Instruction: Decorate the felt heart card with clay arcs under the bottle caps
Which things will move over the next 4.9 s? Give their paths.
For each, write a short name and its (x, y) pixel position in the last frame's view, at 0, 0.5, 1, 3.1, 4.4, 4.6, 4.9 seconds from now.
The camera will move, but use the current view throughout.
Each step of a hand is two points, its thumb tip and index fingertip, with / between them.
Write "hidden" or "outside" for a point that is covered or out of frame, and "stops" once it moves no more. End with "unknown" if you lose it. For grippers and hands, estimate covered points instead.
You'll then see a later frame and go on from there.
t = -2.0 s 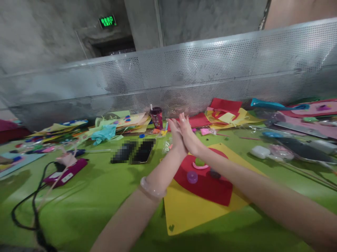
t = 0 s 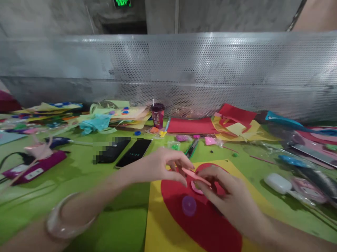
peach clay strip: (196, 177) (182, 210) (182, 215) (189, 214) (184, 216) stops
left hand: (187, 184)/(191, 170) (178, 211)/(182, 211) (178, 211)/(177, 211) (179, 225)/(192, 205) outside/(199, 219) (189, 246)/(201, 215) (195, 247)/(204, 214)
right hand: (199, 180)/(197, 177) (194, 210)/(181, 215) (192, 218)/(188, 226) unknown

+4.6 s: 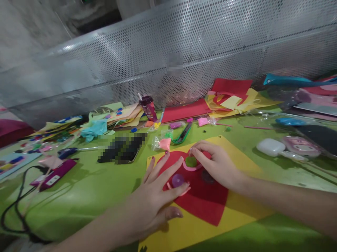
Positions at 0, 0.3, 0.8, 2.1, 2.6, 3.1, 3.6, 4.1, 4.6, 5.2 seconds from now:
peach clay strip: (171, 188) (172, 189) (181, 193) stops
left hand: (178, 212)/(189, 188) (183, 213)/(192, 187) (168, 217)/(181, 183) (153, 238)/(172, 191) (165, 221)/(168, 186) (185, 243)/(169, 183) (180, 251)/(170, 181) outside/(175, 182) (185, 251)/(172, 181) (180, 240)/(170, 179)

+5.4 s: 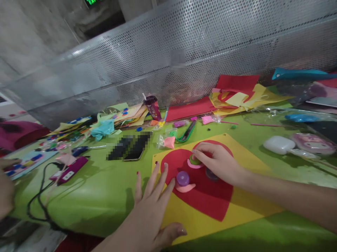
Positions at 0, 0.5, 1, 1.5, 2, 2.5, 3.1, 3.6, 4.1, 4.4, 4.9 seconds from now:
peach clay strip: (184, 189) (184, 189) (184, 189) (185, 189) (188, 188) (177, 185) (183, 189) stops
bag of peach clay: (168, 141) (168, 141) (168, 141) (168, 141) (168, 141) (168, 141) (168, 141) (159, 138) (161, 142) (162, 141) (156, 132)
left hand: (184, 231)/(177, 177) (182, 233)/(175, 177) (190, 248)/(180, 183) (168, 240)/(182, 186) (172, 230)/(187, 188) (179, 237)/(194, 187) (168, 150)/(167, 131) (162, 134)/(158, 128) (159, 136)/(157, 135) (161, 131)/(159, 131) (151, 122)/(147, 119)
right hand: (194, 150)/(197, 162) (194, 150)/(197, 162) (194, 150)/(197, 162) (194, 150)/(197, 162) (194, 150)/(197, 162) (194, 150)/(198, 161) (195, 148)/(198, 160) (198, 137)/(207, 162) (198, 137)/(201, 161) (198, 138)/(201, 161) (198, 136)/(199, 158)

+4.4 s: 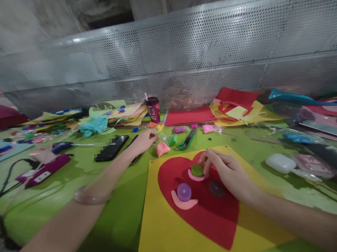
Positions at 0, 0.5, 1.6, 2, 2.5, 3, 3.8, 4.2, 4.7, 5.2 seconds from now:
bag of peach clay: (162, 147) (157, 137) (155, 144) stops
bag of yellow clay: (160, 127) (160, 127) (168, 125) (172, 123) hidden hidden (197, 137) (195, 144) stops
left hand: (160, 136)/(158, 135) (151, 125)/(147, 121) (158, 128)/(156, 125) (177, 121)/(177, 123) (209, 148)/(206, 150) (210, 146)/(204, 151) (207, 158)/(203, 126) (203, 150)/(203, 137) (202, 150)/(197, 145) (205, 150)/(204, 140)
right hand: (205, 149)/(207, 175) (206, 147)/(205, 171) (206, 149)/(206, 173) (205, 139)/(202, 143) (204, 140)/(204, 144) (207, 139)/(208, 147) (209, 141)/(209, 150) (209, 139)/(214, 149) (206, 140)/(202, 143) (206, 140)/(204, 144)

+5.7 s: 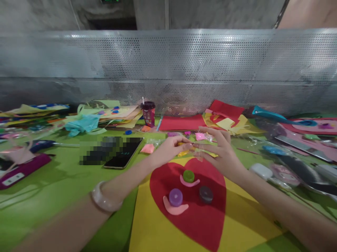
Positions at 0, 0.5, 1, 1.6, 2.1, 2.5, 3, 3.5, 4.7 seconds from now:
bag of yellow clay: (187, 149) (185, 147) (189, 146) (188, 147) (187, 147) (187, 145) (185, 141) (176, 135) (181, 154)
small piece of yellow clay: hidden hidden hidden hidden hidden hidden (213, 152) (218, 135) (202, 140)
left hand: (194, 144)/(192, 146) (195, 147)/(193, 139) (196, 147)/(197, 137) (192, 141)/(194, 133) (194, 145)/(194, 143) (194, 149)/(189, 134) (193, 143)/(187, 132) (184, 137)/(183, 134) (191, 142)/(187, 145)
right hand: (197, 149)/(194, 150) (196, 151)/(192, 153) (197, 148)/(195, 149) (197, 148)/(196, 153) (196, 153)/(193, 159) (195, 152)/(189, 150) (201, 146)/(198, 148) (213, 135)/(211, 136) (194, 153)/(200, 138)

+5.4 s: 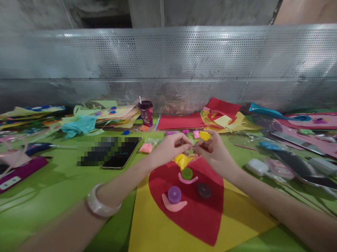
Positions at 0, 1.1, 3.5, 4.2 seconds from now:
bag of yellow clay: (183, 160) hidden (154, 138) hidden
left hand: (191, 146)/(189, 146) (174, 132)/(172, 115) (180, 115)/(195, 115) (202, 131)/(201, 127)
right hand: (195, 146)/(201, 134) (204, 137)/(202, 142) (186, 119)/(183, 113) (158, 145)/(165, 121)

